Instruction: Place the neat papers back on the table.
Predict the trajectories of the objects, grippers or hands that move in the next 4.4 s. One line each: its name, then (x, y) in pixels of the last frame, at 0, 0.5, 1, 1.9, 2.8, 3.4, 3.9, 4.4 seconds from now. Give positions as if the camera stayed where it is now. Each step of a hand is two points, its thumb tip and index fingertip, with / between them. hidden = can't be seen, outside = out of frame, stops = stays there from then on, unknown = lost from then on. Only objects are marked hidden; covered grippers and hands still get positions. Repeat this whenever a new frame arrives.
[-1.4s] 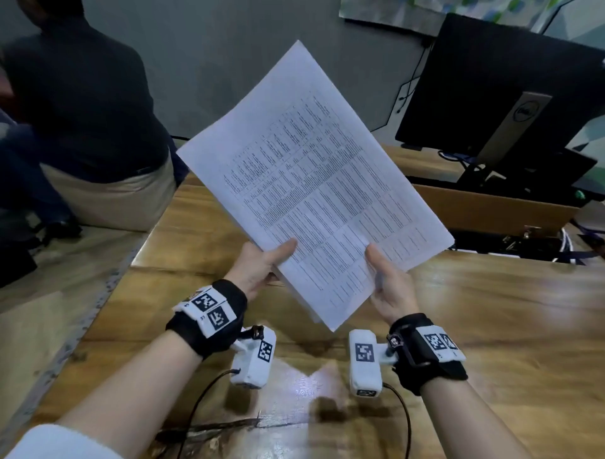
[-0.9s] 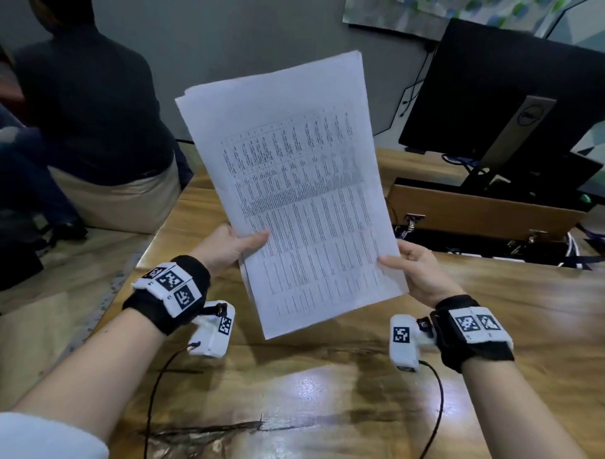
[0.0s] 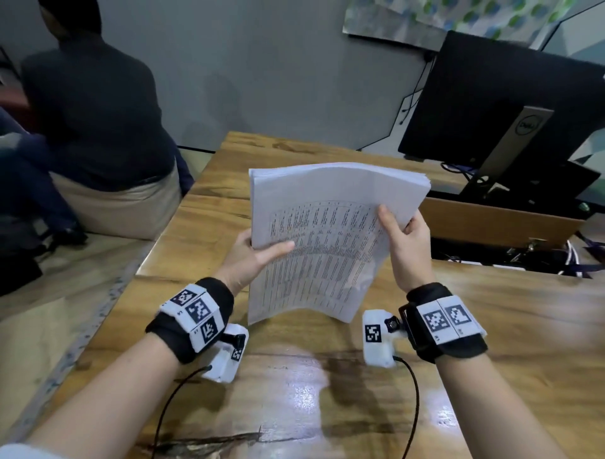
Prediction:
stack of printed white papers: (326, 241) (325, 241) (330, 230) (309, 251) (337, 263) (339, 257) stops
left hand: (303, 243)/(295, 226) (297, 208)/(282, 184) (287, 258)/(271, 251) (277, 280)/(273, 274) (293, 298)/(300, 302) (295, 295)/(292, 292) (292, 295)/(292, 297) (293, 295)/(296, 299)
right hand: (379, 207)/(385, 198) (369, 222)/(374, 210) (353, 265)/(356, 249) (353, 297)/(349, 295) (382, 295)/(382, 307) (383, 295)/(381, 295) (396, 308)/(387, 306) (396, 309)/(394, 312)

